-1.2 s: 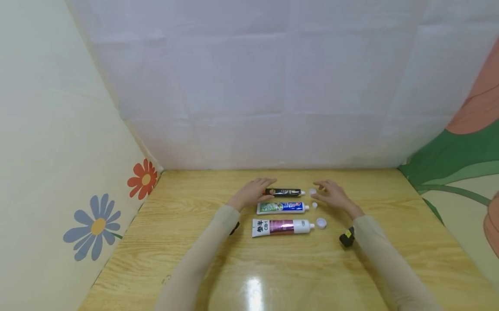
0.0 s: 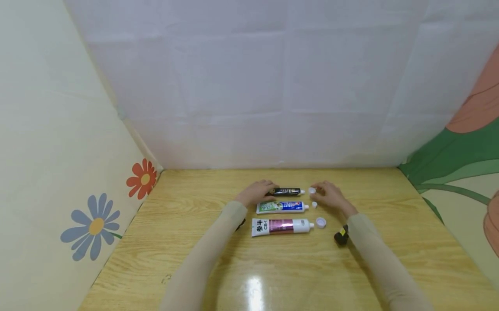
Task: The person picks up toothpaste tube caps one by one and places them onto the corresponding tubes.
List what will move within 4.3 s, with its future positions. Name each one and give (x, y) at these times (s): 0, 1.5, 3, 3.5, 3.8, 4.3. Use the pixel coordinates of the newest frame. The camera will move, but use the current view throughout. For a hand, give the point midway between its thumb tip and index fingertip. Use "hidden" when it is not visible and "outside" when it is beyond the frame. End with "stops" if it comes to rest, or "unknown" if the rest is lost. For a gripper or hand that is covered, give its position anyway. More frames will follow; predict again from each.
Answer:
white toothpaste cap: (312, 190) (312, 191) (311, 188) (311, 184) (313, 181) (316, 181)
right hand: (303, 192) (303, 192) (302, 190) (301, 185) (303, 182) (307, 181)

